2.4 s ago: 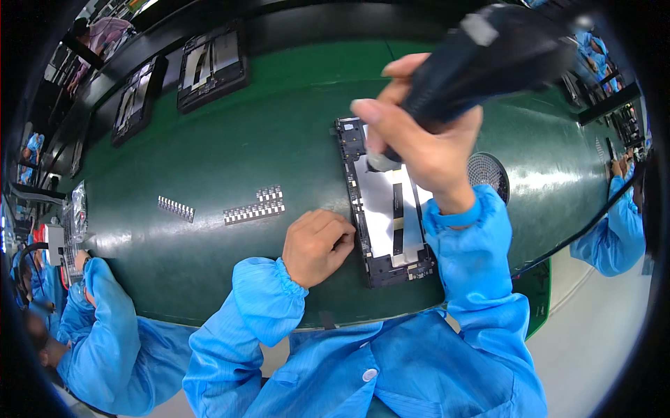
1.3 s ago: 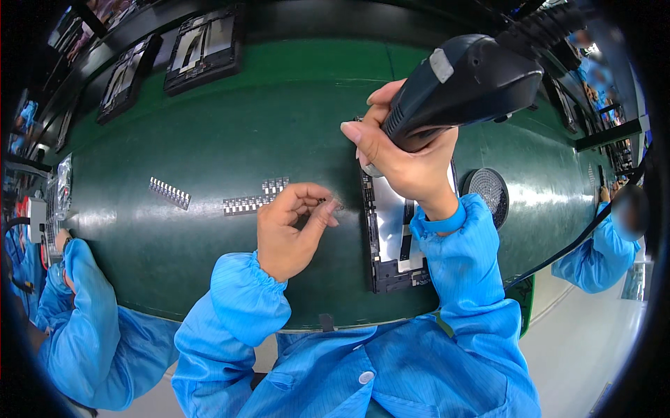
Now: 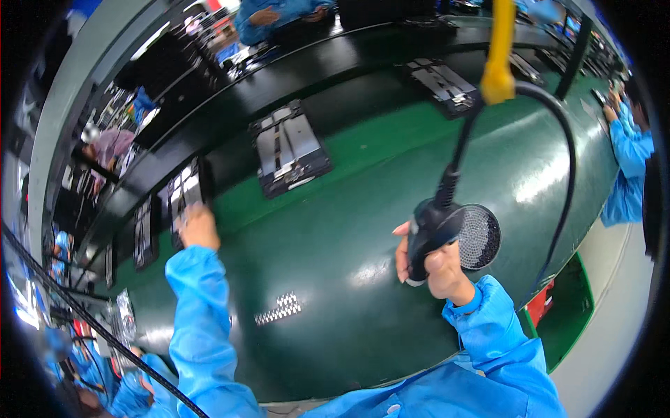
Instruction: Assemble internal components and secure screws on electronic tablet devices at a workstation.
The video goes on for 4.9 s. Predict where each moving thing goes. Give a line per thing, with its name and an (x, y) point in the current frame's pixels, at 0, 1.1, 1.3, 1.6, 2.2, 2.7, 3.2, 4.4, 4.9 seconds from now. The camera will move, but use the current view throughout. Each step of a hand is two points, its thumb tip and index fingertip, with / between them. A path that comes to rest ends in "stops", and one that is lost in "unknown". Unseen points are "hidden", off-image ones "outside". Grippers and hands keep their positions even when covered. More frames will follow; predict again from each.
black electric screwdriver: (432, 232) (417, 227) (463, 207) (548, 166) (528, 160) (517, 162) (543, 179) (549, 198) (377, 169)
open black tablet: (144, 230) (214, 226) (319, 255) (382, 258) (385, 257) (389, 251) (397, 264) stops
left hand: (206, 231)/(203, 210) (169, 268)/(153, 253) (284, 295)/(269, 281) (371, 341)/(374, 315) (437, 326)/(435, 289) (412, 315)/(422, 304) (332, 264)/(330, 259) (356, 244)/(329, 227) (360, 244)/(345, 233)
right hand: (428, 258)/(397, 231) (401, 262)/(419, 233) (423, 240)/(447, 232) (493, 183)/(506, 168) (481, 181)/(492, 164) (469, 185)/(482, 167) (491, 189)/(505, 166) (501, 199)/(517, 163) (320, 228)/(324, 197)

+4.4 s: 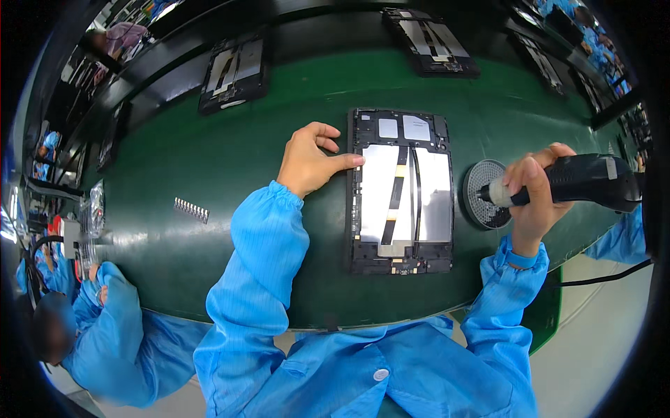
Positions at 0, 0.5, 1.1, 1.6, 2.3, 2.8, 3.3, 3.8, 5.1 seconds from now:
black electric screwdriver: (574, 181) (425, 68) (416, 73) (403, 81) (323, 97) (348, 105) (398, 80) (575, 136) (564, 148)
long strip of metal clips: (265, 215) (265, 215) (265, 215) (265, 215) (265, 215) (265, 215) (265, 215) (272, 207) (272, 202)
left hand: (358, 162)/(333, 138) (363, 162)/(349, 148) (362, 162)/(352, 149) (361, 160)/(352, 148) (344, 138)/(347, 128) (344, 147)/(349, 140) (260, 178)/(261, 170) (272, 220)/(265, 198) (274, 205)/(270, 200)
right hand: (529, 159)/(553, 135) (339, 113)/(354, 81) (335, 113)/(350, 90) (327, 128)/(338, 96) (301, 134)/(321, 100) (305, 142)/(319, 112) (327, 124)/(337, 88) (519, 134)/(532, 113) (506, 134)/(524, 122)

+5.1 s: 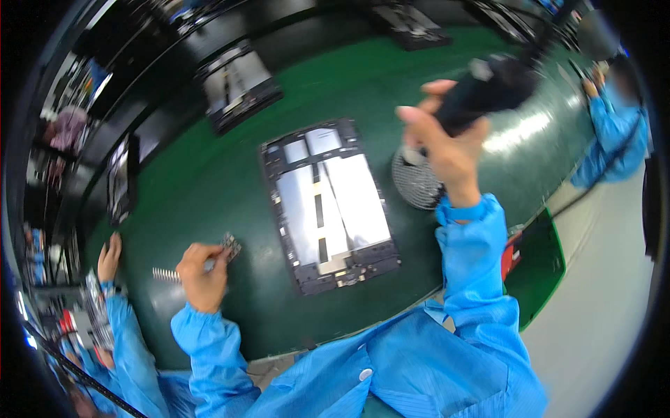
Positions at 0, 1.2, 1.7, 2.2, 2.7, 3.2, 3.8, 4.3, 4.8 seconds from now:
black electric screwdriver: (476, 96) (299, 115) (303, 126) (299, 121) (539, 85) (603, 109) (622, 120) (621, 115) (551, 75)
open black tablet: (329, 207) (329, 207) (329, 207) (329, 207) (339, 206) (304, 87) (293, 60) stops
open black tablet: (239, 84) (239, 84) (239, 84) (239, 84) (239, 84) (239, 84) (179, 118) (138, 137) (318, 199)
left hand: (227, 253)/(221, 250) (325, 264)/(325, 258) (309, 241)/(307, 235) (300, 238)/(304, 227) (337, 288)/(350, 270) (292, 161)/(290, 140) (169, 166)/(169, 139) (103, 178)/(94, 160) (313, 284)/(313, 259)
right hand: (401, 112)/(421, 89) (249, 181)/(251, 141) (247, 193)/(247, 156) (250, 185)/(250, 149) (460, 57)/(480, 8) (527, 56)/(556, 38) (562, 57)/(583, 55) (567, 55)/(583, 58) (499, 62)/(511, 53)

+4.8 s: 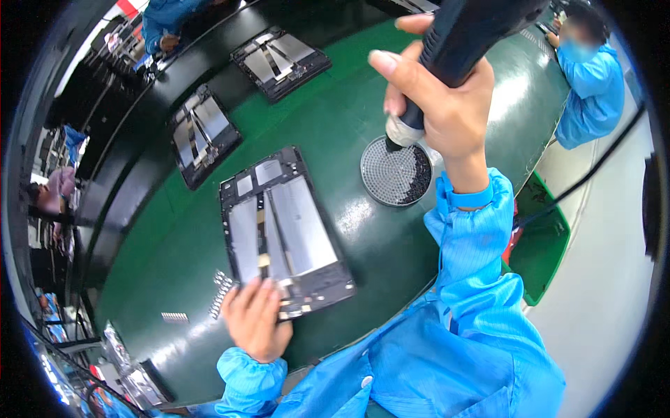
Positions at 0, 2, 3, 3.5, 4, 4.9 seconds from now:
black electric screwdriver: (461, 44) (462, 68) (282, 132) (262, 143) (250, 144) (335, 114)
open black tablet: (283, 232) (335, 222) stops
left hand: (285, 314)/(274, 294) (284, 248)/(278, 244) (282, 225)/(280, 228) (286, 224)/(280, 224) (285, 224)/(277, 222) (221, 258)/(216, 247)
right hand: (381, 59)/(401, 38) (394, 91)/(407, 72) (244, 206)/(241, 178) (234, 212)/(223, 177) (224, 211)/(217, 182) (274, 187)/(274, 130)

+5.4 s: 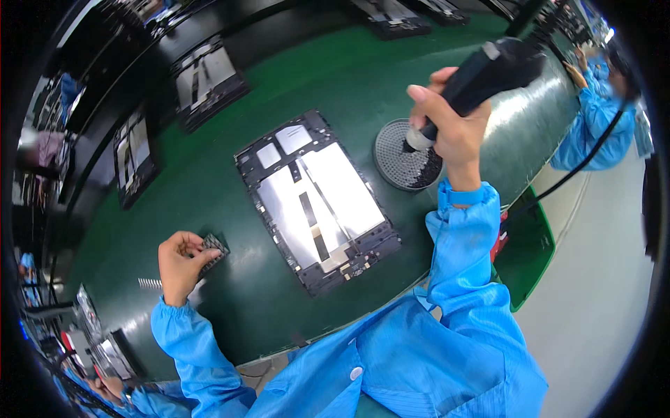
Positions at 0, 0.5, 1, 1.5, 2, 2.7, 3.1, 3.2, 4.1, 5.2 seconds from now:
black electric screwdriver: (476, 82) (465, 76) (453, 74) (455, 79) (286, 84) (281, 91) (287, 96) (333, 75) (428, 122) (392, 107)
open black tablet: (317, 202) (317, 202) (317, 202) (317, 202) (317, 202) (317, 202) (317, 202) (317, 202) (245, 96) (322, 36)
open black tablet: (134, 155) (134, 155) (134, 155) (134, 155) (134, 155) (134, 155) (134, 155) (134, 155) (134, 155) (132, 137)
long strip of metal clips: (211, 254) (215, 244) (226, 250) stops
left hand: (212, 254)/(201, 242) (224, 239)/(219, 238) (268, 243)/(266, 238) (288, 244)/(289, 232) (305, 243)/(301, 231) (285, 231)/(283, 221) (279, 236)/(282, 219) (295, 258)/(307, 240) (260, 153)/(248, 128) (94, 161)/(86, 143)
right hand: (413, 90)/(430, 80) (401, 97)/(417, 82) (394, 97)/(410, 83) (359, 104)/(381, 74) (229, 164)/(230, 129) (231, 167)/(232, 138) (231, 160)/(235, 133) (255, 130)/(266, 87) (358, 150)/(378, 113) (371, 138)/(389, 125)

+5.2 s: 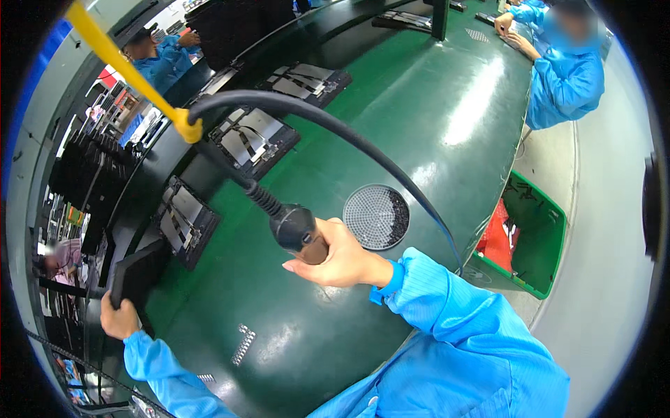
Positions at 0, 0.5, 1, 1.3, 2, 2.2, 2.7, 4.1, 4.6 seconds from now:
black electric screwdriver: (298, 233) (369, 151) (356, 206) (379, 158) (371, 146) (379, 140) (384, 135) hidden (285, 182)
open black tablet: (141, 274) (251, 298) (292, 293) (301, 289) (315, 276) (325, 265) stops
left hand: (119, 304)/(108, 292) (257, 355)/(244, 336) (259, 309)/(238, 290) (267, 305)/(246, 281) (293, 288)/(291, 282) (294, 284)/(290, 280) (280, 306)/(276, 304) (307, 258)/(303, 260) (306, 252)/(304, 254)
right hand: (289, 267)/(301, 249) (319, 200)/(325, 172) (310, 260)/(310, 229) (332, 202)/(340, 178) (330, 188)/(339, 168) (337, 184)/(347, 165) (348, 176)/(354, 156) unknown

